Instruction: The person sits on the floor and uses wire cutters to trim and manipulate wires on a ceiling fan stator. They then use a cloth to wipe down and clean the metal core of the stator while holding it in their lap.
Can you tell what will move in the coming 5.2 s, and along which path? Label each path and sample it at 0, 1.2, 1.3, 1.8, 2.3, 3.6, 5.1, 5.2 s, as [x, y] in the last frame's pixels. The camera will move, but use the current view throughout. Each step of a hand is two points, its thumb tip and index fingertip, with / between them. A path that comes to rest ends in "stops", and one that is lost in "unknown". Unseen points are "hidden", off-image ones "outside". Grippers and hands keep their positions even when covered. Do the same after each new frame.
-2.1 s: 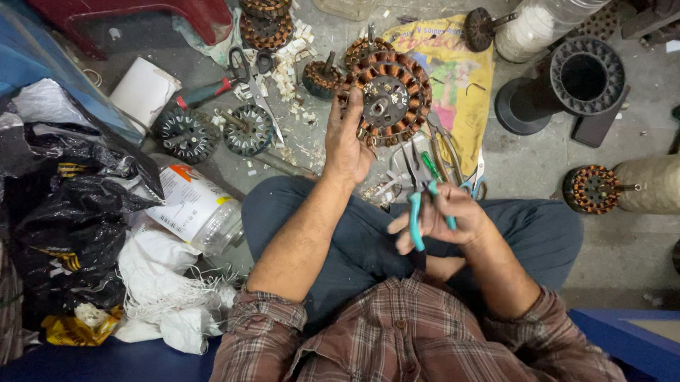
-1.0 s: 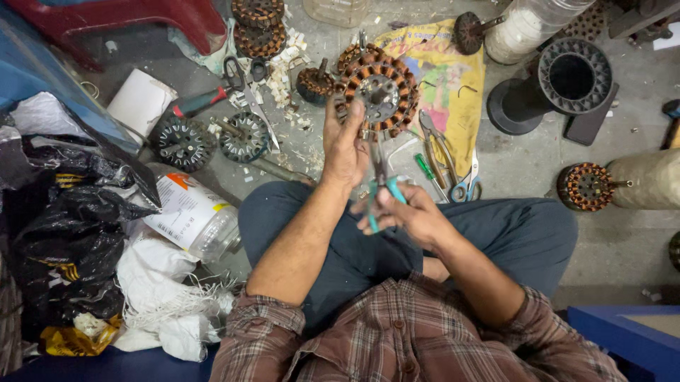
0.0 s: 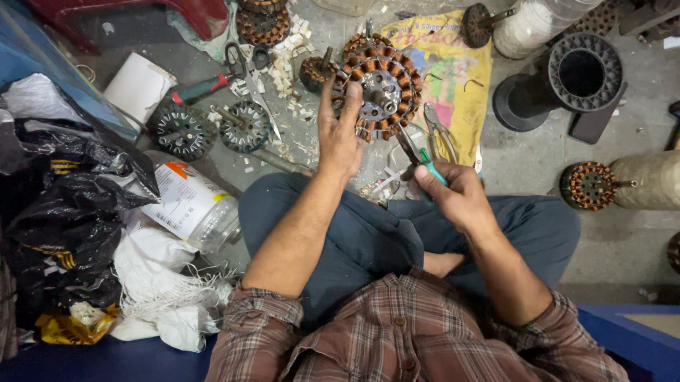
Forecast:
copper-wound fan stator: [377, 93] [384, 96] [387, 98] [388, 91] [379, 91] [384, 97] [391, 98] [391, 103]
teal-handled pliers: [421, 163] [406, 185] [411, 185] [404, 177] [424, 174] [405, 181] [418, 184] [415, 186]
left hand: [352, 88]/[344, 67] [350, 90]/[353, 67] [353, 93]/[359, 70] [351, 97]/[354, 77] [351, 91]/[339, 77] [353, 92]/[349, 73] [359, 93]/[355, 78] [359, 93]/[363, 74]
right hand: [418, 171]/[411, 182] [426, 181]/[406, 207] [428, 178]/[412, 210] [405, 180]/[403, 203] [421, 187]/[422, 187] [421, 177]/[407, 204] [434, 178]/[429, 216] [436, 186]/[428, 212]

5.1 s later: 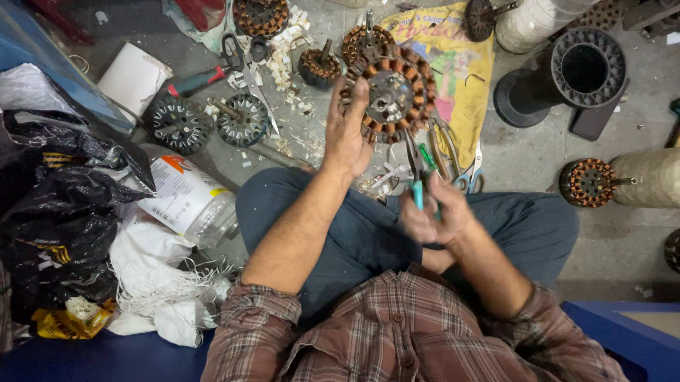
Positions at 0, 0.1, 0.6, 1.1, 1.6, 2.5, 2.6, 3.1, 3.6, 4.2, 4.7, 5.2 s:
copper-wound fan stator: [390, 94] [390, 99] [386, 95] [381, 93] [373, 88] [387, 97] [390, 100] [387, 96] [384, 97] [373, 91] [387, 96] [384, 99]
teal-handled pliers: [418, 180] [415, 183] [405, 179] [400, 176] [421, 172] [414, 182] [417, 185] [404, 180] [401, 179] [421, 170] [415, 182] [404, 179]
left hand: [358, 89]/[354, 74] [358, 89]/[362, 70] [354, 88]/[352, 68] [356, 87]/[348, 70] [346, 87]/[346, 72] [354, 87]/[362, 71] [357, 88]/[367, 73] [355, 90]/[360, 74] [354, 94]/[353, 74] [343, 88]/[335, 76] [352, 85]/[353, 71] [351, 86]/[359, 70]
right hand: [434, 175]/[428, 213] [435, 183]/[427, 209] [424, 186]/[399, 203] [392, 186]/[397, 200] [416, 186]/[409, 194] [435, 195]/[404, 202] [439, 197]/[412, 210] [424, 184]/[407, 208] [395, 187]/[392, 206] [415, 182]/[408, 183] [430, 189]/[404, 200] [424, 184]/[404, 209]

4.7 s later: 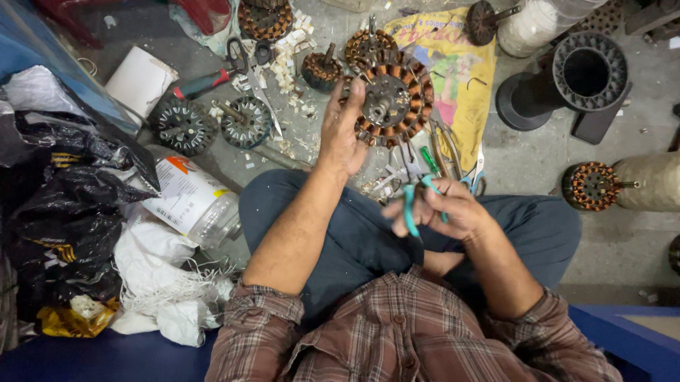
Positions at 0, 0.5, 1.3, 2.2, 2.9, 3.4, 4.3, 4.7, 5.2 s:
copper-wound fan stator: [389, 98] [385, 100] [381, 97] [388, 99] [401, 111] [396, 109] [390, 103] [397, 98] [380, 97]
teal-handled pliers: [416, 184] [406, 181] [387, 186] [423, 175] [421, 193] [440, 174] [403, 186] [407, 182] [424, 179]
left hand: [354, 87]/[355, 73] [352, 88]/[360, 72] [354, 93]/[348, 80] [362, 91]/[350, 76] [383, 104]/[382, 80] [373, 98]/[371, 75] [362, 93]/[353, 81] [363, 101]/[365, 79] [354, 93]/[341, 80]
right hand: [432, 191]/[405, 202] [426, 185]/[405, 211] [391, 200]/[373, 209] [417, 179]/[415, 206] [435, 186]/[437, 217] [452, 173]/[427, 192] [410, 184]/[397, 209] [400, 181]/[400, 205] [420, 193]/[417, 196]

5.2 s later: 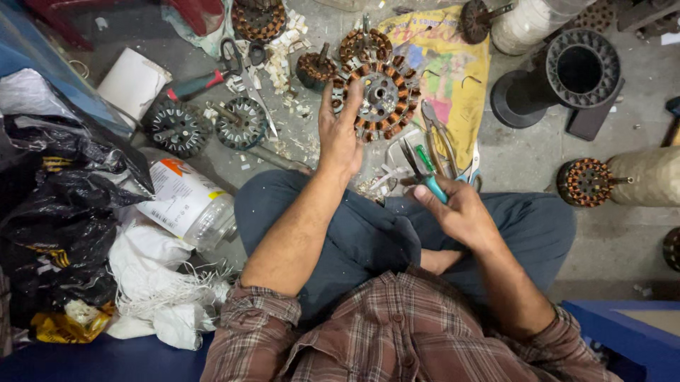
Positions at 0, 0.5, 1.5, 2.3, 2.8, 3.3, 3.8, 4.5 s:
copper-wound fan stator: [378, 97] [386, 102] [390, 107] [381, 104] [383, 105] [385, 104] [392, 112] [389, 109]
teal-handled pliers: [423, 178] [424, 175] [407, 190] [392, 194] [427, 184] [430, 186] [417, 196] [408, 191]
left hand: [353, 93]/[339, 80] [367, 95]/[359, 76] [361, 98]/[352, 84] [358, 99]/[349, 80] [354, 95]/[352, 75] [361, 95]/[355, 75] stops
right hand: [418, 192]/[415, 195] [419, 185]/[421, 195] [426, 198]/[401, 218] [391, 209]/[383, 220] [422, 197]/[418, 196] [421, 199]/[418, 196] [438, 185]/[438, 222] [427, 197]/[399, 218]

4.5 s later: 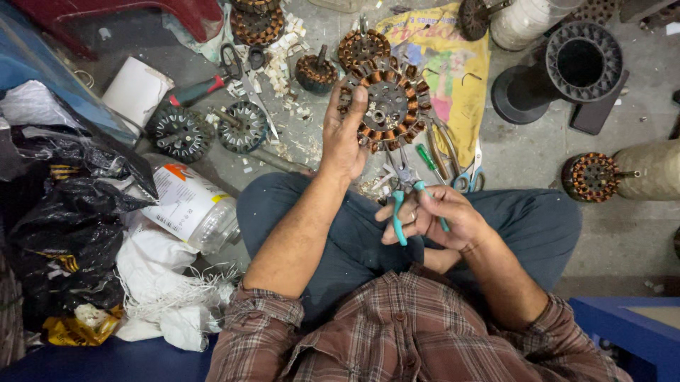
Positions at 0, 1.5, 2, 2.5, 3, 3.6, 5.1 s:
copper-wound fan stator: [387, 105] [383, 102] [384, 103] [389, 107] [428, 116] [370, 92] [327, 78]
teal-handled pliers: [408, 187] [408, 188] [411, 185] [415, 191] [481, 172] [426, 132] [400, 135]
clear yellowish plastic container: [338, 4] [338, 4] [338, 4] [338, 4] [338, 4] [338, 4] [393, 88]
left hand: [357, 92]/[352, 73] [357, 94]/[347, 75] [360, 95]/[349, 74] [356, 107]/[357, 69] [378, 104]/[397, 73] [362, 103]/[336, 55] [366, 124]/[278, 46]
right hand: [427, 193]/[399, 214] [432, 189]/[402, 213] [412, 192]/[417, 212] [413, 191]/[409, 214] [466, 184]/[488, 184] [416, 146]/[418, 140] [401, 145]/[403, 131]

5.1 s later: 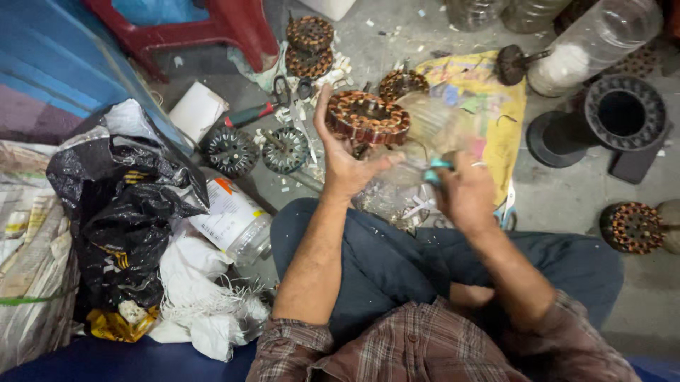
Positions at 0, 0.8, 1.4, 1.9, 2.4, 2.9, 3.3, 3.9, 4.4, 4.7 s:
copper-wound fan stator: [367, 118] [378, 131] [379, 129] [382, 128] [384, 130] [376, 129] [365, 124] [369, 129] stops
teal-handled pliers: [430, 170] [460, 165] [440, 180] [442, 181] [440, 174] [469, 154] [461, 139] [451, 155] [451, 161] [443, 179]
clear yellowish plastic container: [425, 129] [429, 147] stops
left hand: [399, 160]/[326, 90] [407, 173]/[341, 93] [405, 164]/[353, 93] [406, 159]/[353, 94] [413, 161]/[352, 97] [392, 162]/[343, 92] [375, 141]/[320, 89] [384, 146]/[330, 89] [381, 145]/[331, 89] [390, 151]/[337, 93]
right hand: [430, 179]/[433, 166] [462, 188]/[467, 169] [433, 199]/[445, 194] [430, 195]/[426, 198] [430, 193]/[441, 199] [464, 172]/[463, 186] [471, 156]/[480, 150] [465, 178]/[462, 159] [461, 185]/[464, 167] [439, 196]/[455, 191]

